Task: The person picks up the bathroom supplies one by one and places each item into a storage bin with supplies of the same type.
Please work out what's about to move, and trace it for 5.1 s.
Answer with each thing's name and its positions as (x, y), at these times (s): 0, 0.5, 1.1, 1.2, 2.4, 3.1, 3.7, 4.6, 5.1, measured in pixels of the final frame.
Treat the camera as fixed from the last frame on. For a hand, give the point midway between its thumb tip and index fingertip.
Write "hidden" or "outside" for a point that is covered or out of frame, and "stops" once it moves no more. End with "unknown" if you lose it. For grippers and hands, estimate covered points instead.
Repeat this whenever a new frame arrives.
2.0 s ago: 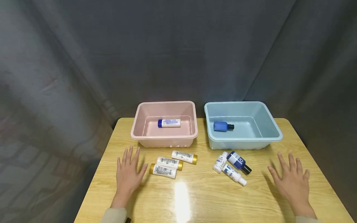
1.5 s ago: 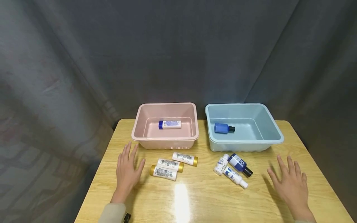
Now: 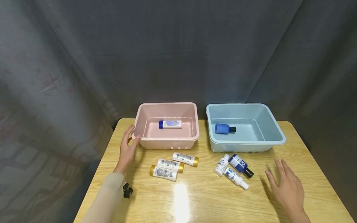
right hand: (277, 166) (274, 167) (267, 167) (265, 167) (234, 171) (214, 171) (198, 174) (168, 180) (162, 179)

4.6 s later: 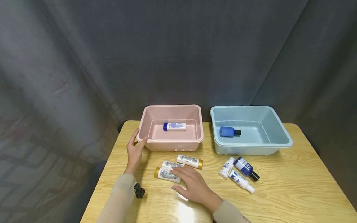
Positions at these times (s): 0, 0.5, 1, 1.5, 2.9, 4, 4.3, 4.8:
white tube with gold cap: (168, 175) (168, 175) (168, 175) (168, 175) (166, 176) (166, 173) (166, 171) (170, 164)
right hand: (172, 182) (167, 180) (166, 178) (165, 178) (167, 178) (166, 176) (166, 173) (171, 166)

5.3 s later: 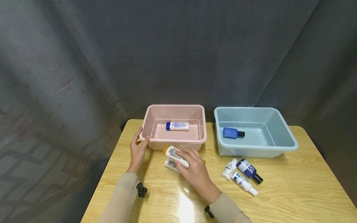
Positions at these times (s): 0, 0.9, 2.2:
white tube with gold cap: (176, 156) (183, 143) (184, 128)
right hand: (178, 158) (185, 145) (186, 129)

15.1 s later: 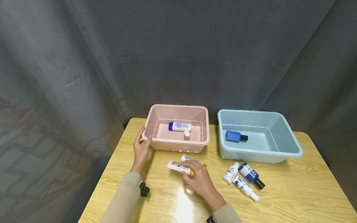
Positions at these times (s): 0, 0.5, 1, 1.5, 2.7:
white tube with gold cap: (181, 168) (184, 164) (186, 157) (187, 150) (189, 136)
right hand: (183, 170) (187, 167) (190, 160) (191, 152) (191, 137)

